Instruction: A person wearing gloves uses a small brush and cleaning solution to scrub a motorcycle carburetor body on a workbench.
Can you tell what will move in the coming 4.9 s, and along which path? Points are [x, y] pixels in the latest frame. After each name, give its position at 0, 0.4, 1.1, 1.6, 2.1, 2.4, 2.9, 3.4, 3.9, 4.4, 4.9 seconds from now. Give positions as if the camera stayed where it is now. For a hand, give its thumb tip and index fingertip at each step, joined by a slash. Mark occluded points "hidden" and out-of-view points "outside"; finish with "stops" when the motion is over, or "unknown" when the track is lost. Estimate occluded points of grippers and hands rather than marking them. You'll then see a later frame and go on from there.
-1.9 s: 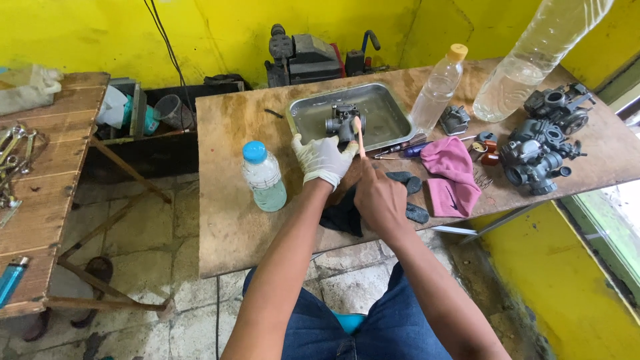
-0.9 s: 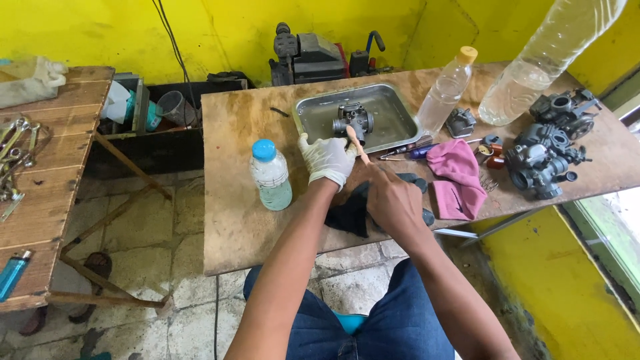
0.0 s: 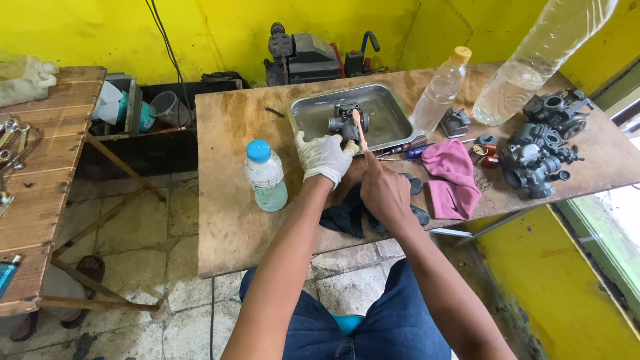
pink toothbrush: [362, 138] [361, 144] [367, 139] [372, 149] [392, 131] [373, 132] [372, 133] [365, 119] [376, 121] [375, 130] [383, 125]
right hand: [367, 173]/[364, 151] [368, 179]/[363, 162] [375, 175]/[370, 152] [380, 185]/[374, 165] [394, 151]/[391, 137] [377, 163]/[374, 146] [382, 162]/[376, 148] [384, 137]/[380, 131] [396, 144]/[391, 136] [394, 153]/[387, 144] [401, 147]/[396, 138]

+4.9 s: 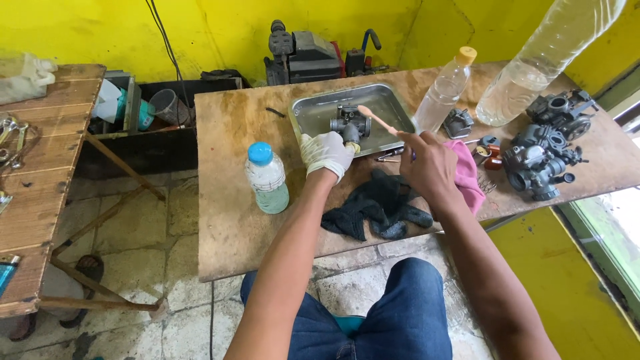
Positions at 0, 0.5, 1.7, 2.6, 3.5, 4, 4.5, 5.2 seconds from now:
pink toothbrush: [386, 126] [381, 137] [369, 123] [396, 131] [392, 132] [383, 134] [370, 138] [351, 106]
left hand: [352, 144]/[342, 147] [351, 144]/[342, 148] [351, 143]/[343, 147] [351, 143]/[344, 144] [351, 144]/[344, 145] [351, 144]/[344, 146] [351, 144]/[343, 147] [355, 129]/[339, 150]
right hand: [404, 148]/[399, 139] [399, 162]/[392, 151] [387, 145]/[380, 137] [413, 156]/[408, 147] [407, 157]/[399, 147] [397, 157]/[391, 148] [389, 161]/[381, 149] [370, 104]/[375, 94]

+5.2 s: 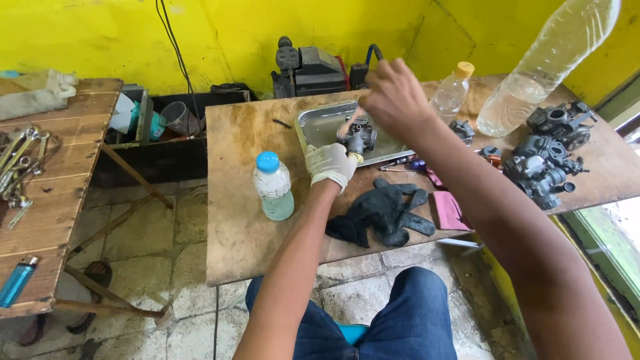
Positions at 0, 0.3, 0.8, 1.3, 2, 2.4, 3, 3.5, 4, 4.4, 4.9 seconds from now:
pink toothbrush: [355, 116] [360, 112] [357, 109] [363, 129] [353, 143] [352, 150] [363, 138] [365, 133] [359, 142] [356, 144] [411, 137]
left hand: [359, 138]/[343, 158] [357, 151]/[344, 158] [359, 150]/[344, 162] [355, 153]/[348, 156] [353, 154]/[350, 158] stops
right hand: [373, 114]/[378, 105] [372, 104]/[369, 98] [370, 103]/[367, 94] [388, 151]/[387, 150] [366, 172]/[362, 160] [368, 180]/[364, 166] [377, 156]/[369, 146] [385, 155]/[375, 142] [373, 172]/[367, 154] [367, 175]/[361, 157] [421, 157]/[416, 145]

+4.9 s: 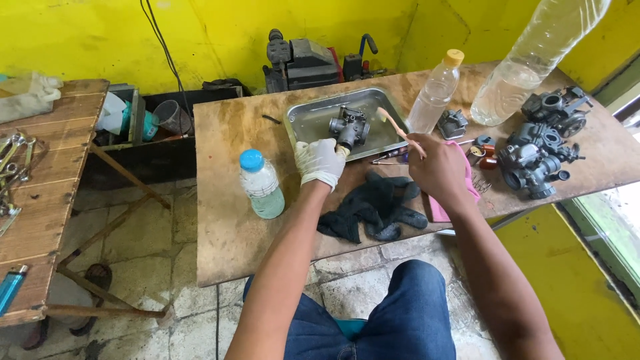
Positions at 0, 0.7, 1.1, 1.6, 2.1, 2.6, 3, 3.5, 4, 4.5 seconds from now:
pink toothbrush: [400, 131] [395, 135] [395, 135] [382, 124] [362, 118] [395, 132] [393, 140] [380, 130] [395, 149] [396, 131]
left hand: [340, 147]/[338, 150] [346, 149]/[332, 133] [353, 145]/[336, 138] [343, 143]/[331, 139] [343, 144]/[333, 132] [339, 138]/[341, 117] [337, 139]/[342, 121] [339, 140]/[344, 123] [338, 138]/[339, 121] [343, 137]/[346, 119]
right hand: [411, 151]/[406, 139] [403, 150]/[399, 139] [403, 152]/[398, 141] [402, 152]/[393, 136] [377, 137]/[369, 132] [403, 146]/[396, 137] [409, 164]/[399, 148] [393, 152]/[385, 139] [417, 169]/[405, 158] [410, 152]/[402, 139]

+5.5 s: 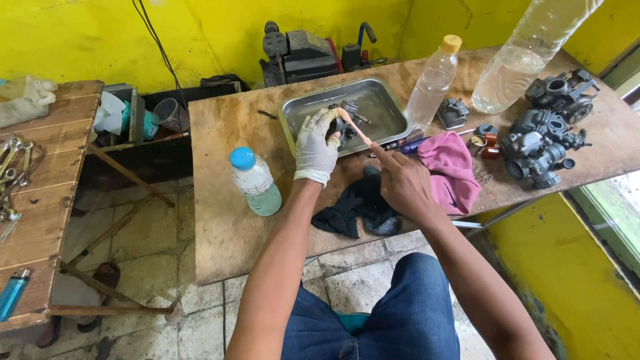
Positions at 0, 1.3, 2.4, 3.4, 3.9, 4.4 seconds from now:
pink toothbrush: [362, 135] [370, 111] [380, 125] [385, 135] [366, 117] [364, 120]
left hand: [337, 131]/[338, 113] [342, 139]/[345, 122] [330, 144]/[344, 133] [330, 142]/[342, 138] stops
right hand: [385, 166]/[369, 145] [394, 143]/[382, 122] [400, 153]/[388, 135] [406, 163]/[393, 146] [390, 131]/[376, 124] [388, 133]/[377, 127]

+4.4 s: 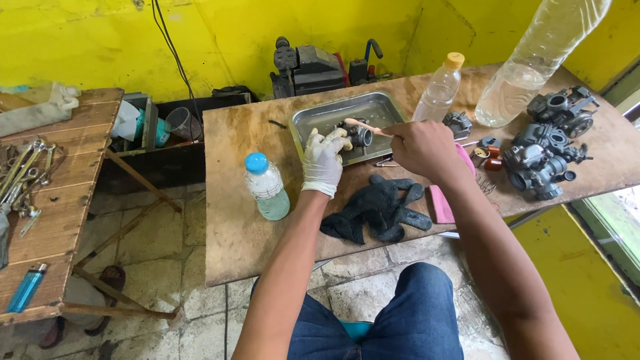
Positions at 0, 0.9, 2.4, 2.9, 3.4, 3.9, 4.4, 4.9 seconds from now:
pink toothbrush: [373, 129] [364, 130] [393, 137] [376, 132] [382, 133] [396, 133] [379, 151] [376, 151]
left hand: [336, 152]/[347, 149] [333, 155]/[331, 130] [346, 146]/[339, 125] [340, 149]/[344, 128] [341, 148]/[345, 128] [339, 150]/[343, 129] stops
right hand: [396, 142]/[386, 136] [388, 149]/[376, 138] [403, 154]/[395, 143] [397, 164]/[385, 143] [397, 165]/[388, 145] [410, 154]/[402, 141] [406, 175]/[394, 162] [400, 180]/[389, 164]

